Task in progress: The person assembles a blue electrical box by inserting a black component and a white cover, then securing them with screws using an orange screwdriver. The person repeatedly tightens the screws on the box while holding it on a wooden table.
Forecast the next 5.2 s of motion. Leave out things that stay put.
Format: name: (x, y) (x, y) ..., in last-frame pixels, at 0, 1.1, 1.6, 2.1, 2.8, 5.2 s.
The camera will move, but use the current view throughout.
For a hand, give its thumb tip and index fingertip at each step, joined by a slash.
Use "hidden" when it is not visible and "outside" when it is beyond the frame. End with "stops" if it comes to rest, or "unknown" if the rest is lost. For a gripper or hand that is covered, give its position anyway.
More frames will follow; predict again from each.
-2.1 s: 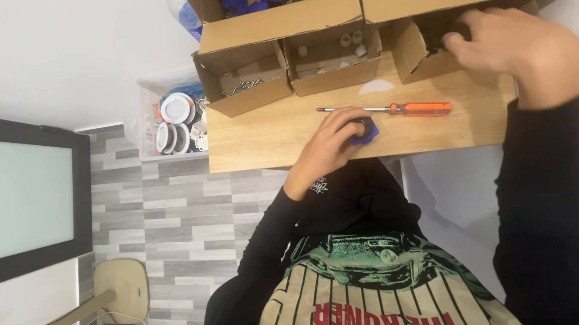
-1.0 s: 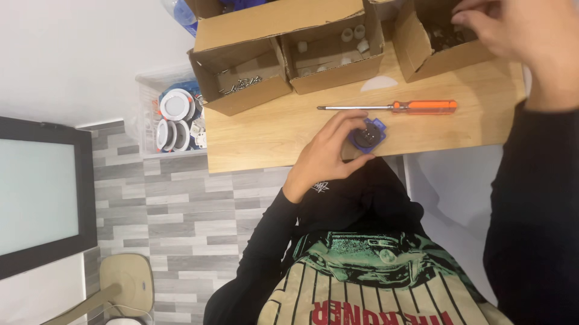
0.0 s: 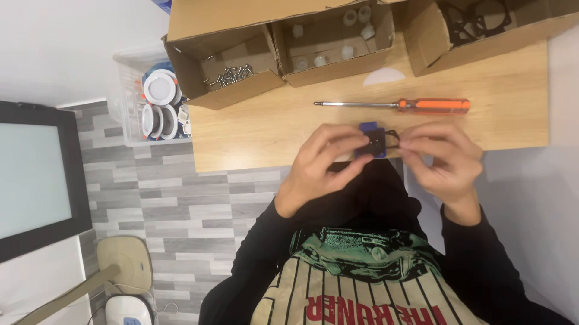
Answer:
blue socket cover with black insert: (370, 142) (371, 140) (371, 141) (370, 141) (369, 144) (329, 136)
black rubber gasket: (384, 140) (370, 137) (370, 138) (370, 138) (369, 141) (326, 136)
left hand: (369, 156)/(363, 138) (359, 150)/(366, 148) (358, 151)/(366, 150) (358, 154)/(364, 151) (358, 162)/(360, 153) (334, 156)/(333, 114)
right hand: (400, 146)/(405, 142) (386, 146)/(386, 144) (384, 144)/(383, 143) (383, 148)/(382, 147) (387, 153)/(382, 151) unknown

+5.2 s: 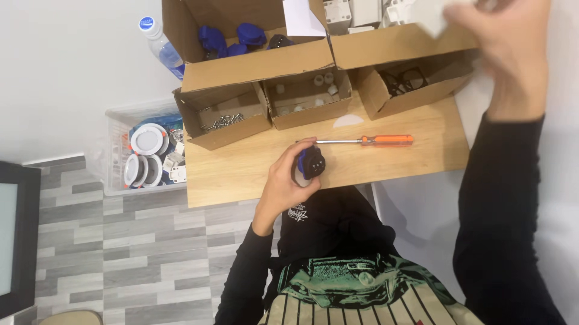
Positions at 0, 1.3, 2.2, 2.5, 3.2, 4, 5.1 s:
blue socket cover with black insert: (311, 162) (316, 164) (335, 169) (334, 169) (334, 169) (330, 163) (332, 156)
left hand: (316, 179)/(313, 144) (327, 184)/(310, 144) (341, 189)/(339, 155) (343, 184)/(341, 155) (341, 184)/(340, 157) (328, 170)/(332, 160) (330, 174)/(332, 151)

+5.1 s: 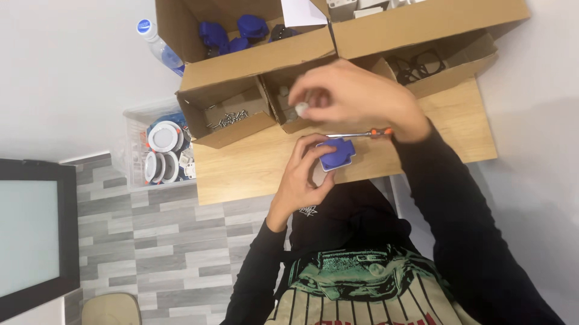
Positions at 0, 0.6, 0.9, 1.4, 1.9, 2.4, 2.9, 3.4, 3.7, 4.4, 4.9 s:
blue socket cover with black insert: (336, 153) (331, 152) (330, 154) (328, 157) (326, 163) (324, 166) (327, 170) (330, 169) (334, 174) (338, 174) (336, 164)
small white cable gland: (302, 109) (361, 150) (356, 152) (353, 155) (349, 157) (351, 156) (350, 156) (353, 157) (358, 160) (359, 159) (355, 152)
left hand: (335, 171)/(335, 148) (341, 168)/(329, 139) (340, 171)/(329, 143) (338, 172)/(336, 152) (335, 175)/(335, 160) (335, 173)/(334, 161) (332, 174)/(339, 172) (336, 172)/(335, 161) (344, 195)/(323, 145) (340, 186)/(329, 145) (343, 182)/(333, 146)
right hand: (305, 115)/(295, 106) (365, 159)/(362, 144) (358, 159)/(355, 149) (351, 163)/(351, 154) (348, 156)/(353, 152) (350, 163)/(357, 151) (345, 173)/(351, 136) (340, 175)/(349, 137) (346, 177)/(352, 138) (347, 176)/(348, 142) (353, 164)/(347, 141)

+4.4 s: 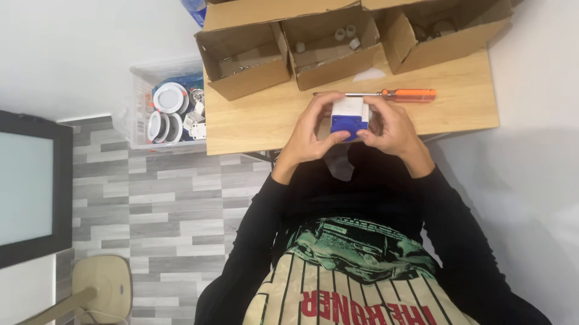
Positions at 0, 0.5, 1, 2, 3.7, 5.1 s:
blue socket cover with black insert: (348, 126) (347, 116) (352, 110) (346, 105) (345, 97) (345, 110)
white plastic housing: (349, 109) (347, 108) (347, 113) (337, 110) (340, 100) (338, 114)
orange-handled screwdriver: (378, 94) (378, 94) (381, 96) (338, 60) (430, 112) hidden
left hand: (350, 136)/(343, 95) (352, 134)/(348, 95) (359, 128)/(348, 97) (347, 124)/(337, 89) (307, 100)/(308, 96) (344, 127)/(354, 92)
right hand: (355, 133)/(359, 101) (363, 120)/(358, 100) (402, 104)/(406, 85) (373, 53)/(371, 46) (506, 107)/(472, 90) unknown

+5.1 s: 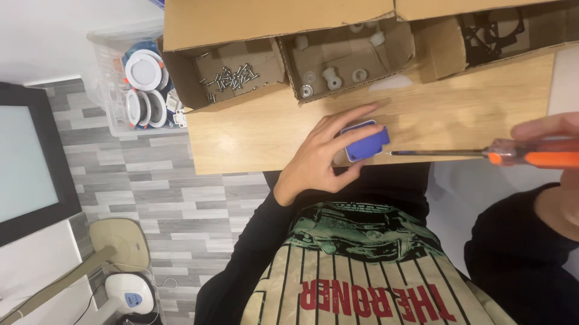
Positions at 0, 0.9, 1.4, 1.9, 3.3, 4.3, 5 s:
blue socket cover with black insert: (365, 142) (377, 142) (377, 141) (378, 140) (381, 139) stops
white plastic housing: (356, 146) (365, 147) (366, 146) (367, 145) (370, 144) stops
small metal screw: hidden (394, 145) (396, 143) (395, 143) (398, 143) (411, 142) (409, 141)
left hand: (362, 159)/(380, 128) (379, 161)/(390, 129) (382, 160)/(391, 127) stops

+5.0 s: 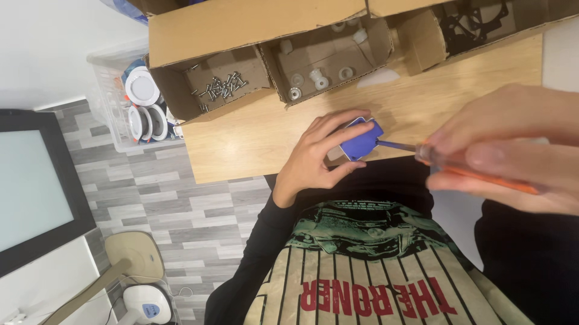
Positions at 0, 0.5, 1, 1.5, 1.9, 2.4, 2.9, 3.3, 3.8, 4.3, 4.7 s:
blue socket cover with black insert: (360, 140) (360, 139) (359, 140) (355, 140) (358, 135) (357, 136) (356, 135) (347, 138) (355, 142) stops
white plastic housing: (350, 145) (350, 145) (349, 146) (349, 145) (353, 136) (348, 137) (346, 133) (342, 142) (352, 143) stops
orange-handled screwdriver: (423, 153) (420, 152) (409, 153) (425, 136) (366, 110) (265, 66) (265, 60) (340, 58) (438, 108) (452, 129) (456, 129)
small metal screw: hidden hidden hidden hidden hidden hidden (198, 70) (217, 66) (304, 123) (320, 145) (323, 142)
left hand: (367, 161)/(371, 125) (366, 160)/(371, 126) (370, 164)/(368, 126) (371, 167)/(361, 125) (371, 153)/(357, 119) (366, 152)/(352, 117) (365, 153)/(351, 116) (364, 171)/(342, 119) (290, 152)/(280, 124) (320, 153)/(315, 146) (321, 153)/(315, 147)
right hand: (464, 181)/(431, 152) (442, 213)/(448, 155) (425, 183)/(420, 164) (449, 154)/(447, 132) unknown

